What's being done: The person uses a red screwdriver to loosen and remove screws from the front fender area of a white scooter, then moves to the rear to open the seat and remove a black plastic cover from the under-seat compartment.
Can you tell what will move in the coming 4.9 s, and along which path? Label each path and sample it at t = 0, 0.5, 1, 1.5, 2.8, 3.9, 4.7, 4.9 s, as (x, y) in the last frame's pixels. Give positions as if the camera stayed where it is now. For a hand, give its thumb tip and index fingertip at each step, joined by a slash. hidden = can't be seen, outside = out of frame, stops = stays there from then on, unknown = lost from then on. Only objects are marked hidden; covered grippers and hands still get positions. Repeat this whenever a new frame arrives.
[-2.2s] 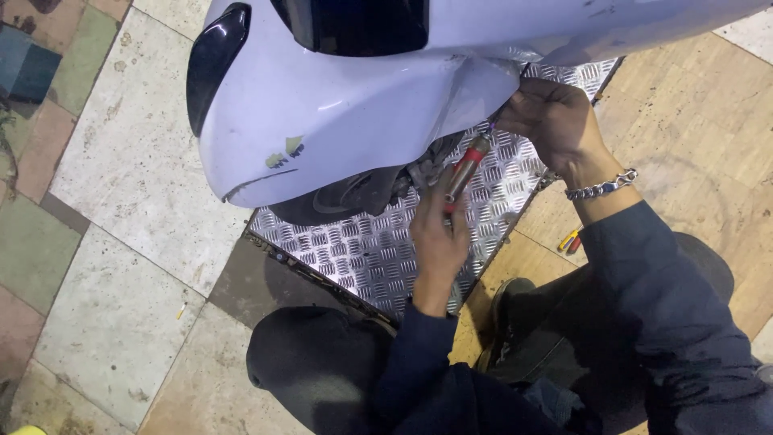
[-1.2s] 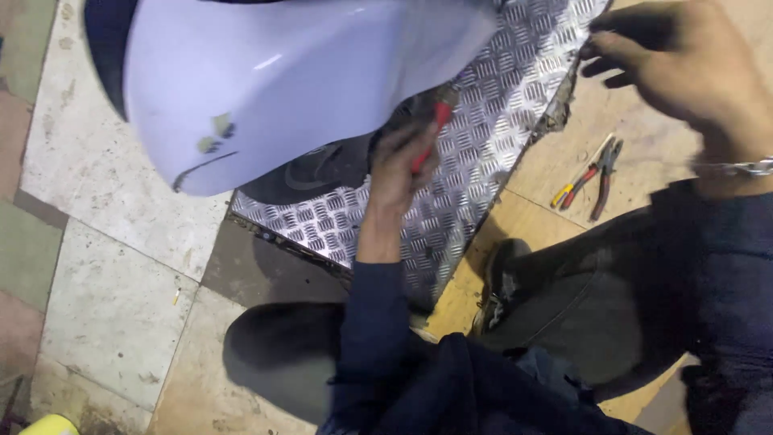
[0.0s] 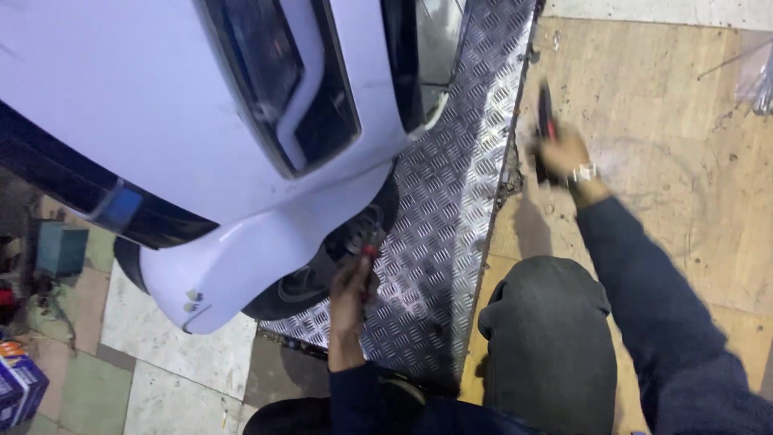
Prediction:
red-handled screwdriver: (373, 242) (415, 252) (687, 209) hidden hidden hidden hidden hidden
pliers and yellow-tipped tool bunch: (546, 121) outside outside outside hidden hidden hidden hidden
left hand: (368, 259)/(379, 262) (410, 270)/(420, 267) (670, 321)/(660, 229) unknown
right hand: (537, 147)/(538, 145) outside (657, 262)/(628, 237) unknown

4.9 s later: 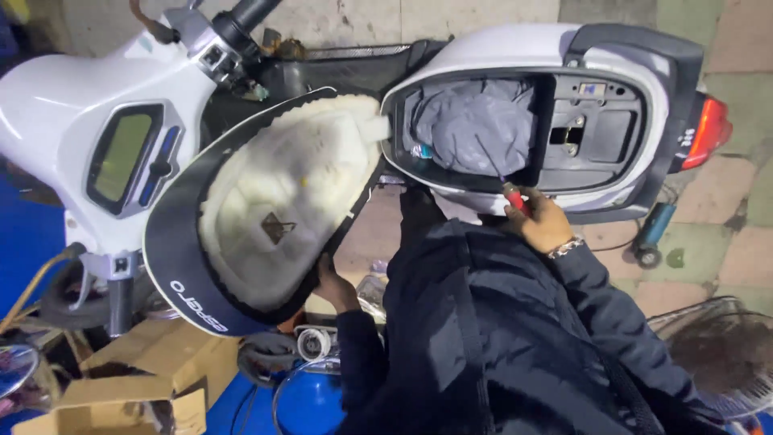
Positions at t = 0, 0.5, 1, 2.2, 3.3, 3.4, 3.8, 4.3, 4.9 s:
red-handled screwdriver: (507, 188) (469, 174) (483, 178) (656, 153) (661, 109) (655, 112) (665, 112) (673, 108) (640, 87)
black scooter seat with white underside: (266, 211) (276, 150) (254, 182) (271, 181) stops
crumpled gray raincoat: (476, 127) (476, 127) (476, 127) (476, 127) (482, 118) (493, 114) (497, 116) (486, 120) (483, 119)
left hand: (324, 247)/(313, 250) (324, 216)/(309, 216) (335, 216)/(327, 222) (648, 129)/(641, 136) (463, 116)/(428, 112) (480, 121)/(454, 110) (485, 124)/(460, 123) (475, 122)/(448, 123) (471, 120)/(443, 120)
right hand: (510, 204)/(521, 186) (471, 193)/(481, 173) (485, 197)/(496, 177) (666, 174)/(672, 159) (672, 115)/(662, 108) (664, 119)/(668, 110) (666, 114)/(687, 114) (697, 120)/(679, 107) (682, 100)/(661, 96)

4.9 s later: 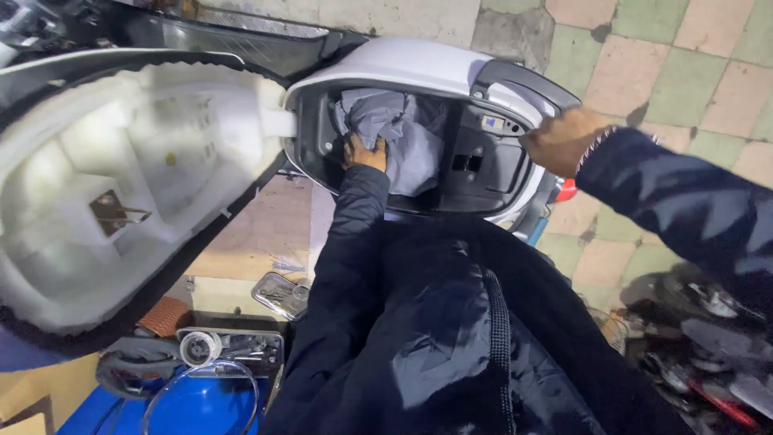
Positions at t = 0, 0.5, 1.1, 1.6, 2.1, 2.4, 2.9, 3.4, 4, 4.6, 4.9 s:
left hand: (381, 137)/(353, 131) (494, 151)/(502, 128) (510, 131)/(507, 126) (502, 137)/(488, 136) (505, 133)/(492, 136) (507, 136)/(492, 136) (508, 141)/(504, 130) (496, 139)/(490, 129) (491, 134)/(490, 128) (491, 136)/(491, 136) (476, 119)/(481, 114)
right hand: (557, 157)/(542, 149) (538, 152)/(536, 151) (562, 160)/(559, 150) (548, 175)/(558, 157) (549, 154)/(552, 144) (533, 161)/(549, 138) (551, 159)/(552, 140) (548, 159)/(556, 131) (556, 162)/(562, 143) (575, 155)/(587, 148) (553, 132)/(566, 126)

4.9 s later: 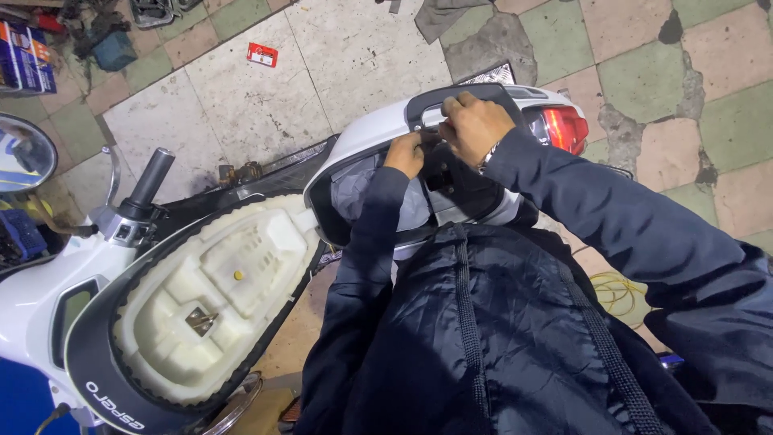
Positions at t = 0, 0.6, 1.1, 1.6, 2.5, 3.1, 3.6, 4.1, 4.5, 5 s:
left hand: (420, 145)/(426, 138) (423, 152)/(429, 141) (434, 158)/(436, 147) (424, 152)/(424, 153) (430, 151)/(428, 156) stops
right hand: (445, 128)/(453, 118) (435, 132)/(444, 121) (433, 156)/(450, 149) (417, 141)/(434, 141) (427, 134)/(440, 132) (428, 161)/(419, 151) (433, 166)/(421, 152) (425, 162)/(422, 149) (428, 162)/(422, 149) (428, 174)/(422, 149)

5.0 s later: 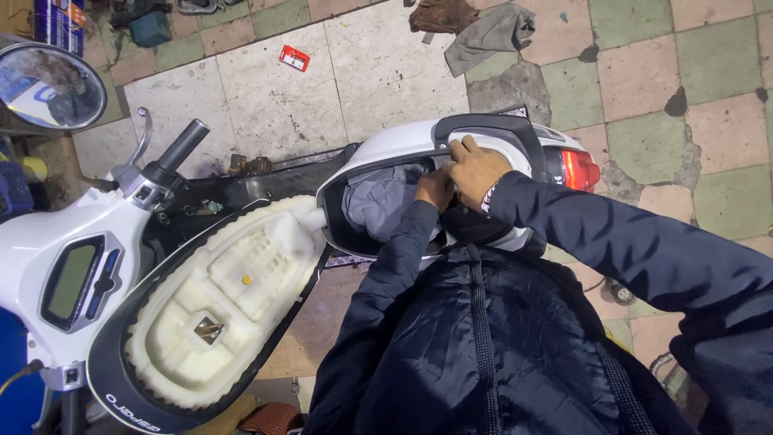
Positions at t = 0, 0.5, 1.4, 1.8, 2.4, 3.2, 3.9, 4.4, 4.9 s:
red-handled screwdriver: hidden hidden hidden hidden hidden (531, 184) (536, 186) (551, 181) (442, 273)
left hand: (454, 174)/(453, 178) (457, 178)/(452, 179) (459, 172)/(454, 167) (454, 172)/(447, 165) (451, 183)/(447, 170) (448, 171)/(447, 168) (446, 171)/(444, 163) (479, 182)/(475, 178) (399, 267)/(395, 263)
right hand: (453, 189)/(452, 165) (454, 183)/(450, 160) (460, 166)/(460, 153) (464, 182)/(458, 164) (474, 179)/(460, 165) (540, 194)/(549, 178) (547, 196)/(557, 181) (567, 192)/(580, 183) (464, 278)/(458, 268)

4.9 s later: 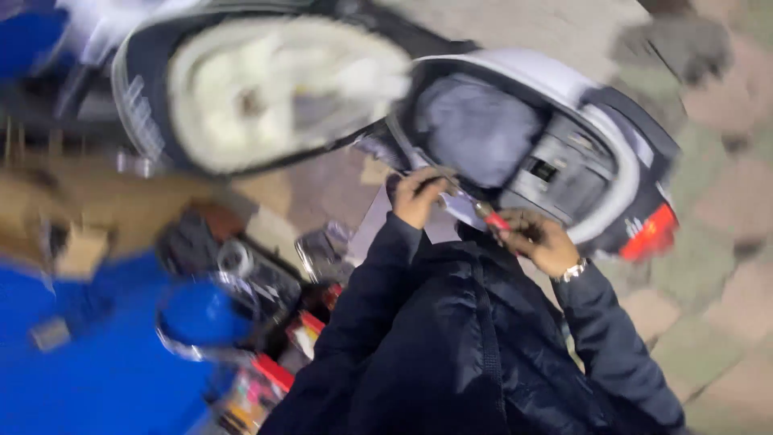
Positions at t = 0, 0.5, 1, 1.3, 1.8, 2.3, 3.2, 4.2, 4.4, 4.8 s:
red-handled screwdriver: (486, 213) (348, 261) (272, 338) (271, 332) (377, 238) (552, 165) (413, 152) hidden hidden hidden
T-handle socket wrench: hidden hidden (289, 350) (264, 372) (225, 346) (341, 236) (337, 240) (602, 144) (618, 128) (603, 128)
left hand: (450, 180)/(449, 173) (316, 255)/(311, 248) (293, 341)/(301, 348) (265, 365)/(273, 372) (234, 341)/(224, 340) (331, 239)/(327, 237) (337, 244)/(335, 239) (560, 178)/(561, 165) (585, 162)/(585, 146) (574, 147)/(583, 136)
right hand: (503, 232)/(504, 220) (338, 270)/(355, 276) (266, 347)/(280, 340) (265, 342)/(278, 335) (367, 229)/(372, 225) (534, 175)/(563, 154) (412, 165)/(415, 152) (562, 164)/(558, 164) (572, 148)/(572, 153) (566, 140)/(568, 146)

